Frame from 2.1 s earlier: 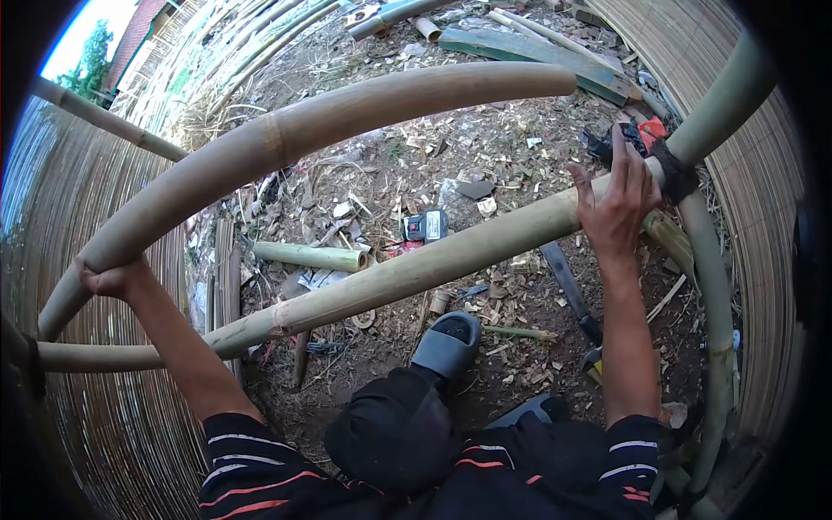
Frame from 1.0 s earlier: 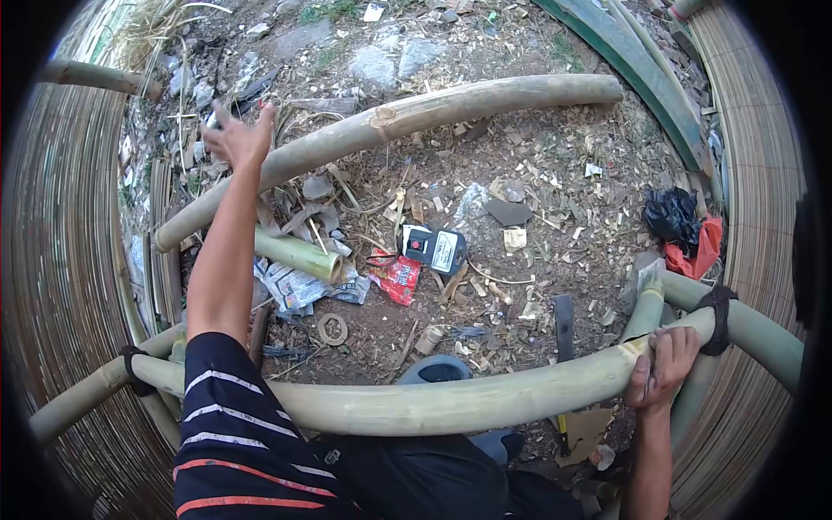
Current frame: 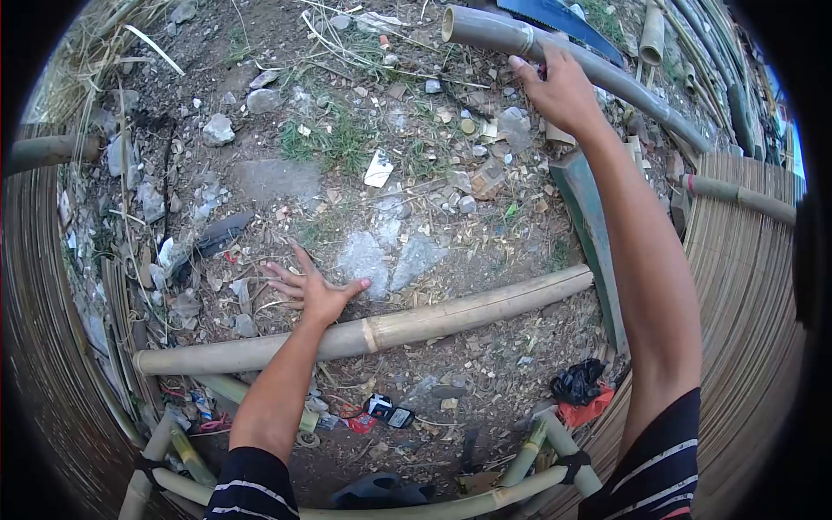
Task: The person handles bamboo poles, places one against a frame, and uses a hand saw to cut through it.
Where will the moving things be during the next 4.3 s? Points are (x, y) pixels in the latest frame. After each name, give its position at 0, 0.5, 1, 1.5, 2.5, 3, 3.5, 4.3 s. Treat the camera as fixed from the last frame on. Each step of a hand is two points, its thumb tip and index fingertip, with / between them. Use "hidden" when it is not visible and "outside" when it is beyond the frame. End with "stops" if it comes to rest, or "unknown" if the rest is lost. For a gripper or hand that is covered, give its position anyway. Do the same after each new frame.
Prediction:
long tan bamboo pole: (383, 333) (383, 333) (383, 333) (383, 333) (368, 329) (411, 356) (374, 354) (402, 340)
hand saw with wooden handle: (512, 90) outside (551, 109) (608, 282) (527, 484) (491, 489) (430, 490) (405, 516)
left hand: (368, 280)/(289, 243) (367, 285)/(293, 249) (366, 286)/(293, 246) (366, 282)/(291, 245) (301, 404)/(279, 374) (370, 454)/(352, 433) (434, 484)/(405, 442) (452, 449)/(438, 428)
right hand: (514, 59)/(542, 44) (419, 0)/outside outside (592, 324)/(607, 319) (488, 519)/(505, 515) outside outside (372, 517)/(375, 519)

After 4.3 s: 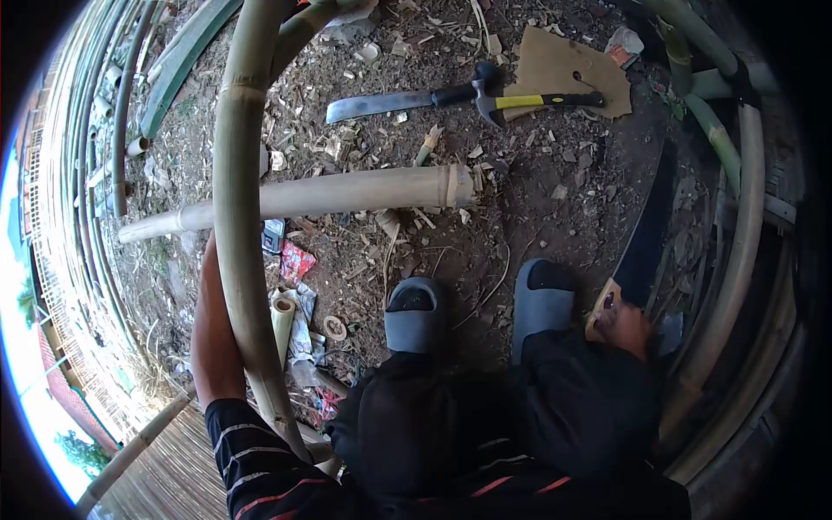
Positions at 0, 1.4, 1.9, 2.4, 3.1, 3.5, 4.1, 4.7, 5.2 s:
long tan bamboo pole: (286, 199) (343, 171) (343, 171) (478, 154) (489, 152) (532, 169) (483, 150) (434, 162) (466, 160)
short green bamboo piece: (281, 331) (289, 315) (437, 278) (562, 265) (575, 246) (614, 168) (600, 157) (599, 155) (608, 161)
left hand: (186, 205)/(205, 207) (305, 316)/(279, 308) (469, 291)/(457, 250) (500, 188)/(512, 130) (490, 179)/(507, 127) (546, 194)/(550, 161) (522, 182)/(534, 133) (515, 191)/(528, 144) (519, 195)/(535, 147)
right hand: (601, 315)/(616, 311) (511, 226)/(522, 178) (486, 298)/(464, 226) (639, 300)/(638, 268) (595, 301)/(608, 273) (593, 220)/(617, 214) (529, 203)/(546, 225) (525, 206)/(539, 228) (531, 193)/(580, 191)

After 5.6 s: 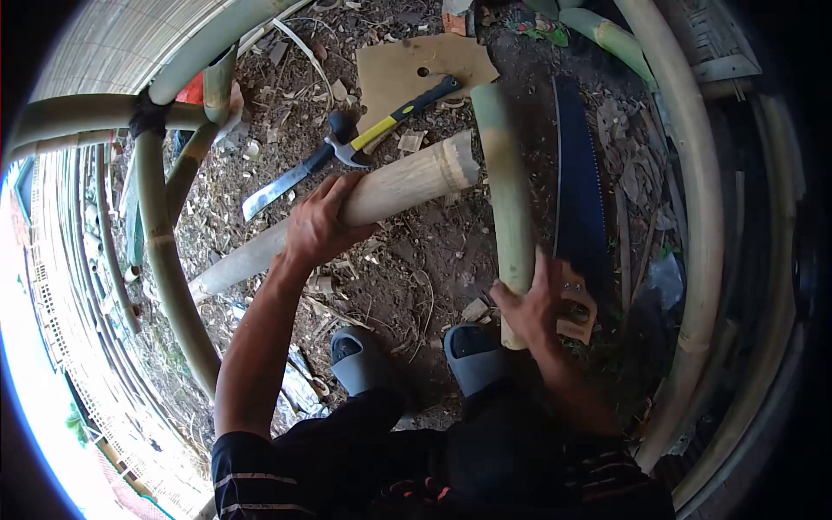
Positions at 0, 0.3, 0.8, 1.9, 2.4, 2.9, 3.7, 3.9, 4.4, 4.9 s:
long tan bamboo pole: (306, 224) (309, 222) (314, 216) (326, 226) (349, 223) (346, 226) (386, 212) (387, 214) (380, 220) (370, 221)
short green bamboo piece: (511, 208) (430, 133) (428, 136) (464, 208) stops
hand saw with wooden handle: (580, 208) (580, 208) (580, 208) (578, 215) (575, 210) (586, 239) (563, 247) (560, 250) (557, 283) (562, 251)
left hand: (370, 230)/(360, 175) (374, 222)/(367, 168) (375, 215)/(370, 167) (417, 219)/(405, 159) (500, 190)/(475, 134) (490, 134)/(466, 139) (516, 152)/(511, 134) (512, 159)/(521, 133) (511, 164)/(526, 138) (505, 168)/(526, 138)
right hand: (495, 279)/(534, 240) (457, 236)/(483, 188) (449, 226)/(483, 183) (537, 305)/(568, 281) (563, 335)/(567, 314) (607, 393)/(605, 374) (600, 373)/(593, 359) (597, 375)/(591, 362) (574, 409)/(581, 392) (585, 384)/(582, 359)

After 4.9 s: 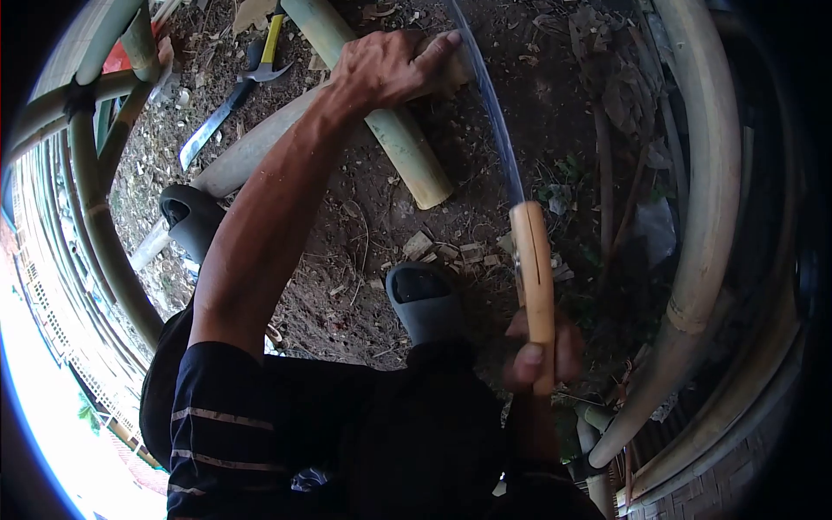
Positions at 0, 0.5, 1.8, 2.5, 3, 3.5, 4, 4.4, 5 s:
long tan bamboo pole: (254, 151) (247, 144) (257, 132) (260, 131) stops
hand saw with wooden handle: (512, 175) (501, 179) (519, 117) (546, 168) (517, 97) (483, 60) (523, 157) (521, 151) (489, 67)
left hand: (436, 73)/(460, 34) (427, 64)/(459, 32) (423, 74)/(406, 37) (417, 70)/(408, 43) (422, 74)/(410, 45) (420, 76)/(405, 42) (425, 71)/(409, 44) (418, 74)/(405, 46) (423, 81)/(415, 49)
right hand: (529, 362)/(531, 323) (496, 334)/(499, 292) (568, 305)/(544, 277) (583, 363)/(556, 346) (585, 271)/(545, 274) (525, 232)/(527, 247) (551, 347)/(536, 334) (547, 343)/(532, 331) (526, 247)/(525, 253)

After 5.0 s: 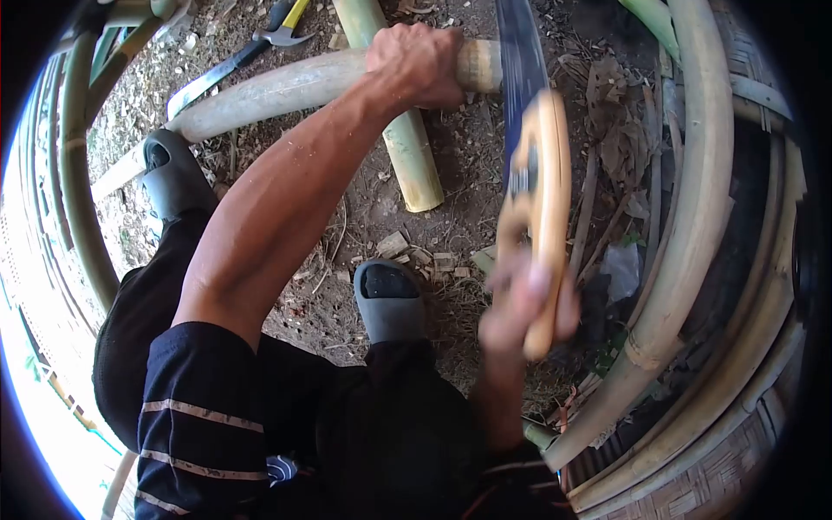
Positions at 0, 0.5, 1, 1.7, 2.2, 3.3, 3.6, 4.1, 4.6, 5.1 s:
long tan bamboo pole: (273, 94) (268, 103) (259, 110) (254, 84) (252, 92) (248, 91) stops
hand saw with wooden handle: (528, 97) (541, 167) (538, 117) (547, 185) (521, 43) (535, 153) (525, 120) (530, 155) (512, 72) (492, 20)
left hand: (446, 88)/(447, 55) (442, 63)/(431, 38) (436, 68)/(428, 47) (447, 47)/(420, 18) (432, 47)/(423, 24) (423, 49)/(417, 33) (422, 41)/(421, 24) (427, 51)/(416, 26) (427, 54)/(417, 27) (433, 51)/(407, 33)
right hand: (524, 270)/(517, 275) (550, 359)/(535, 345) (543, 341)/(564, 309) (557, 381)/(538, 372) (584, 203)/(552, 226) (529, 366)/(531, 343) (545, 326)/(549, 296) (535, 343)/(550, 313) (545, 250)/(525, 262) (532, 132)/(509, 163)

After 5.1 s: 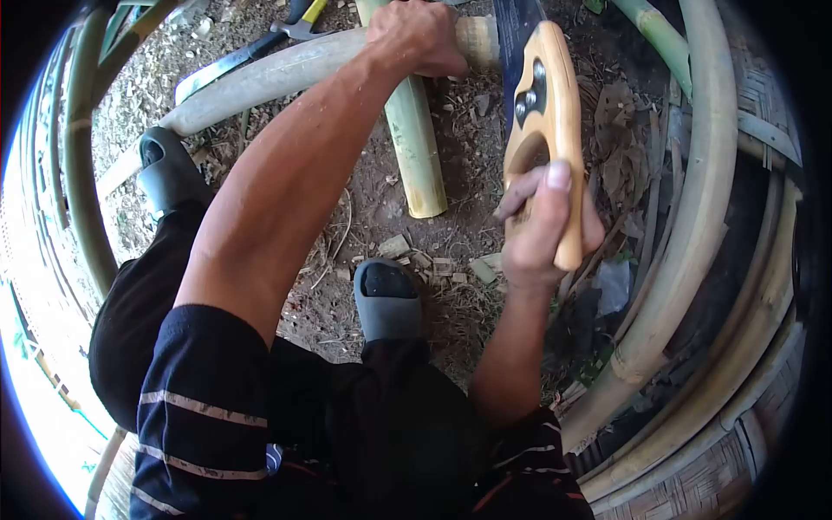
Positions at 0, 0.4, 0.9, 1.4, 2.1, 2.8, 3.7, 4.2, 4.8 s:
long tan bamboo pole: (266, 79) (261, 93) (275, 88) (271, 86) (273, 85) (265, 71) (247, 76) (242, 78) (247, 71)
hand saw with wooden handle: (525, 52) (541, 145) (544, 98) (534, 86) (529, 74) (525, 166) (521, 77) (501, 36) (517, 120)
left hand: (454, 64)/(429, 42) (450, 67)/(436, 48) (456, 68)/(439, 44) (452, 62)/(432, 39) (460, 61)/(437, 37) (449, 49)/(419, 19) (449, 42)/(433, 4) (439, 28)/outside (436, 31)/outside
right hand: (549, 165)/(523, 189) (559, 338)/(531, 322) (546, 283)/(545, 257) (555, 257)/(529, 269) (532, 225)/(521, 239) (526, 349)/(513, 340) (541, 228)/(519, 245) (519, 157)/(508, 184) (527, 305)/(547, 286)

